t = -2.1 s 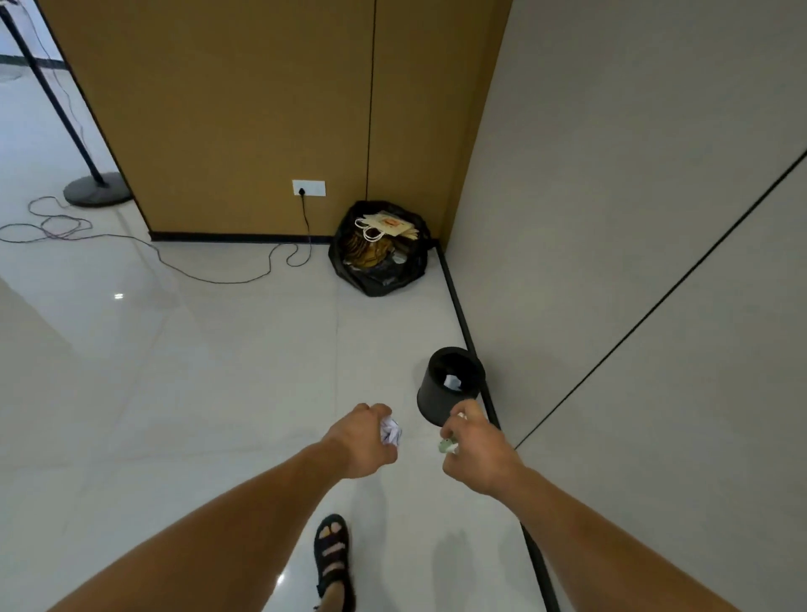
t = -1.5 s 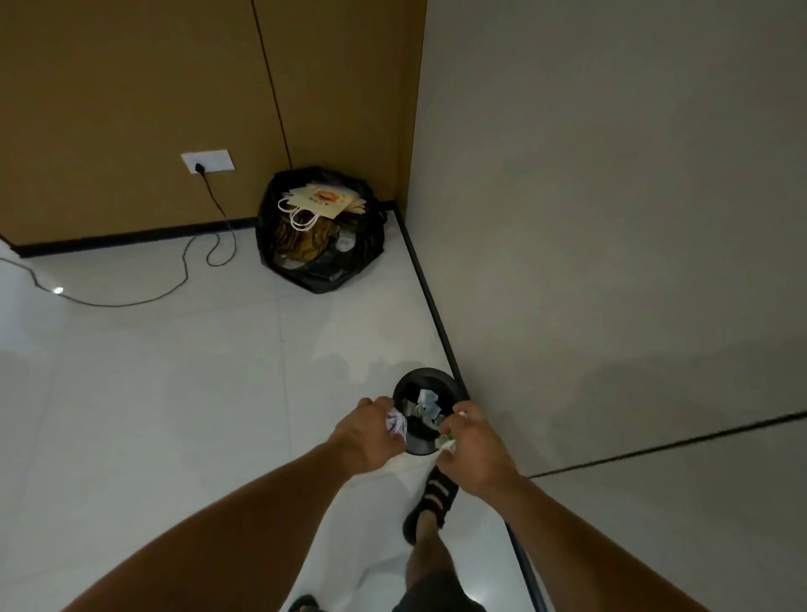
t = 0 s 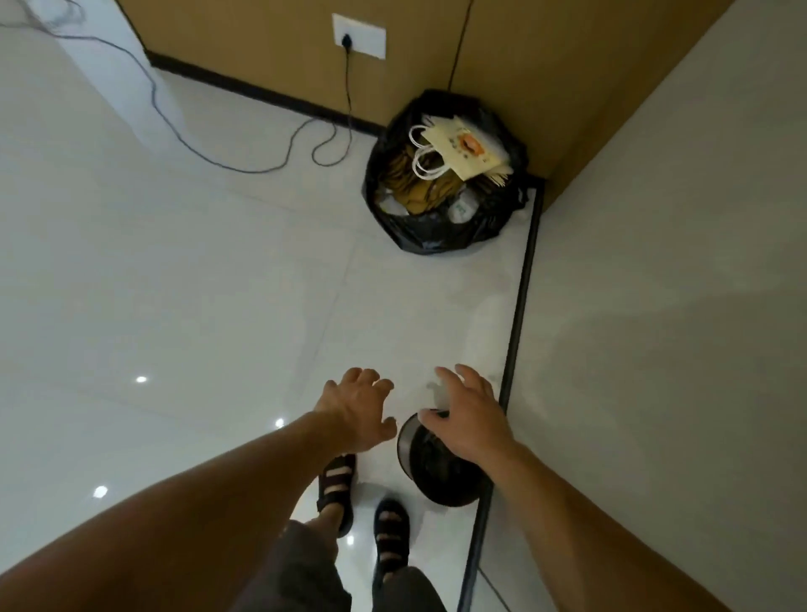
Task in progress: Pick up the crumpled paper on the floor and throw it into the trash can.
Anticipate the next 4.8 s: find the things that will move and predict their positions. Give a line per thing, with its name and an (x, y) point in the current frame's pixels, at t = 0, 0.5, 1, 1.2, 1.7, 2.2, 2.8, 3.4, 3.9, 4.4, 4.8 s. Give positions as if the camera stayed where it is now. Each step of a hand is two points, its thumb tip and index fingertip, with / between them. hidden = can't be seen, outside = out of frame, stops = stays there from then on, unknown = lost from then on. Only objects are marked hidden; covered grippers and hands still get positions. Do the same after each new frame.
left hand: (397, 414)/(389, 374) outside outside unknown
right hand: (420, 407)/(438, 363) outside/(163, 529) outside unknown

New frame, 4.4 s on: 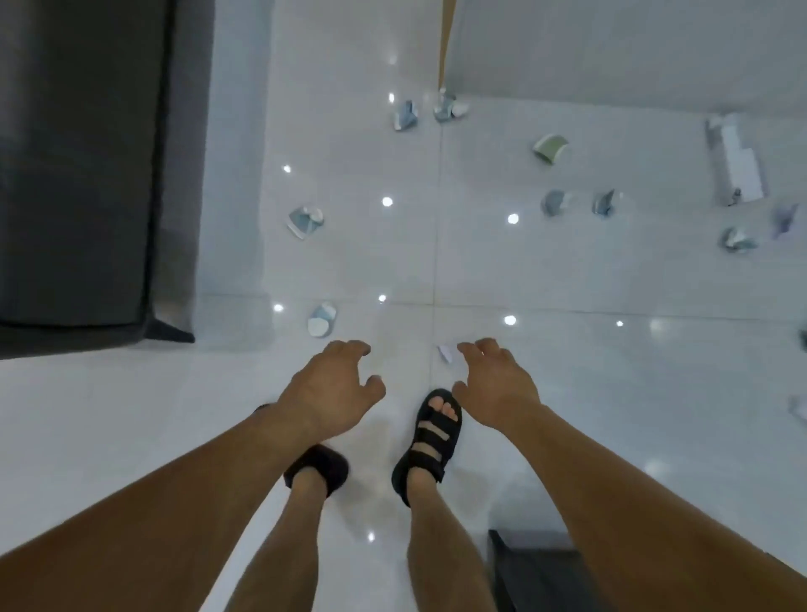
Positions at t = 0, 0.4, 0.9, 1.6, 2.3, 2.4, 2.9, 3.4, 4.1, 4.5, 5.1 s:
small lavender paper scrap: (445, 352) (398, 351) (325, 348) hidden hidden hidden hidden hidden hidden hidden hidden
crushed blue and white paper cup: (322, 321) (322, 321) (322, 321) (308, 344) (213, 278) (223, 283) (263, 302) (112, 296) hidden hidden hidden
flattened blue and white paper cup: (305, 221) (305, 221) (305, 221) (305, 221) (305, 221) (305, 221) (315, 257) (167, 254) hidden hidden hidden
left hand: (382, 372)/(366, 339) (376, 377)/(369, 362) (326, 343)/(333, 341) (263, 369)/(275, 358) (205, 278)/(210, 269) (217, 280)/(223, 272) (257, 304)/(262, 300) (94, 300)/(103, 289) unknown
right hand: (457, 380)/(461, 339) (440, 359)/(439, 343) (320, 362)/(314, 336) (307, 343)/(309, 333) (219, 283)/(226, 250) (264, 257)/(259, 220) (321, 252)/(299, 244) (180, 253)/(112, 237) unknown

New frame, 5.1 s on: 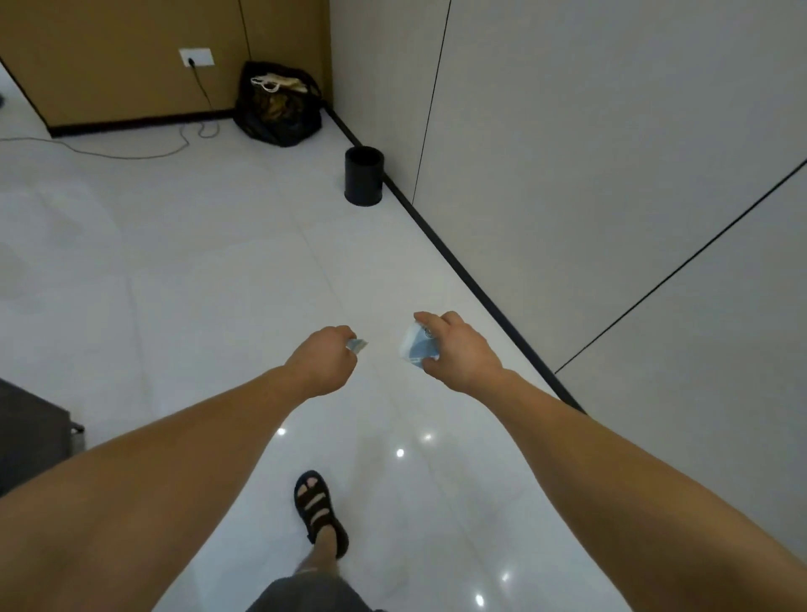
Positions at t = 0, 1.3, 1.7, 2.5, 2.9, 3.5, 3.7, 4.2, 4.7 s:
crushed blue and white paper cup: (357, 344) (331, 85) (334, 59) (354, 76) (364, 126) (369, 126) hidden hidden hidden
flattened blue and white paper cup: (420, 344) (360, 92) (354, 69) (366, 81) (367, 133) hidden hidden hidden hidden
left hand: (346, 346)/(351, 338) (327, 83)/(331, 85) (330, 55)/(334, 59) (351, 73)/(352, 78) (363, 123)/(364, 128) (368, 126)/(368, 129) (370, 108)/(375, 112) (372, 72)/(385, 82) (353, 93)/(373, 107)
right hand: (424, 359)/(419, 312) (362, 98)/(359, 81) (355, 73)/(355, 62) (365, 78)/(369, 78) (366, 130)/(374, 130) (369, 134)/(379, 136) (369, 113)/(383, 115) (370, 78)/(388, 86) (337, 112)/(351, 126)

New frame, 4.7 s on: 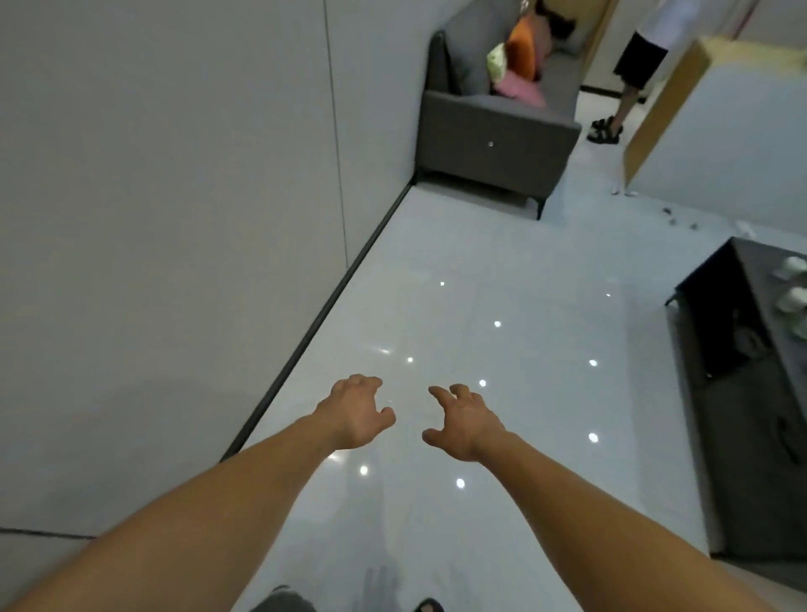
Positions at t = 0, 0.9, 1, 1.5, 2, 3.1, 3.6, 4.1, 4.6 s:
left hand: (392, 408)/(376, 375) (536, 211)/(532, 202) (551, 198)/(546, 189) (602, 148)/(597, 144) (647, 111)/(644, 110) (697, 78)/(691, 79) (689, 77)/(678, 79) (649, 120)/(640, 124) (623, 178)/(616, 180)
right hand: (424, 431)/(434, 383) (567, 243)/(585, 231) (582, 228)/(599, 217) (626, 168)/(638, 159) (661, 131)/(675, 127) (711, 91)/(718, 89) (702, 87)/(702, 87) (663, 134)/(662, 134) (633, 195)/(631, 190)

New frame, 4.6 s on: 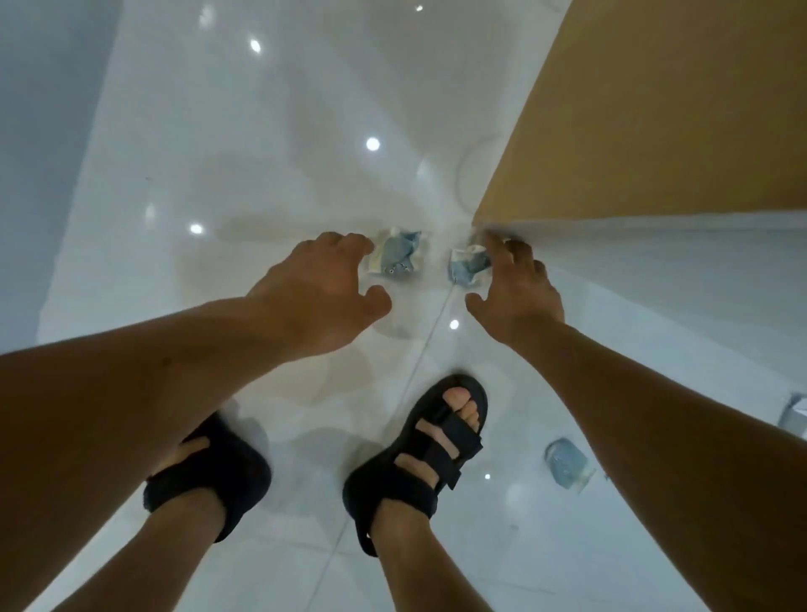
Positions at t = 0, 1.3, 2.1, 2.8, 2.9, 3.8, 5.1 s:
crumpled white and blue paper cup: (469, 265) (260, 317) hidden hidden hidden hidden hidden
left hand: (386, 282)/(371, 231) (241, 322)/(243, 274) unknown
right hand: (471, 295)/(492, 235) (385, 276)/(377, 233) unknown

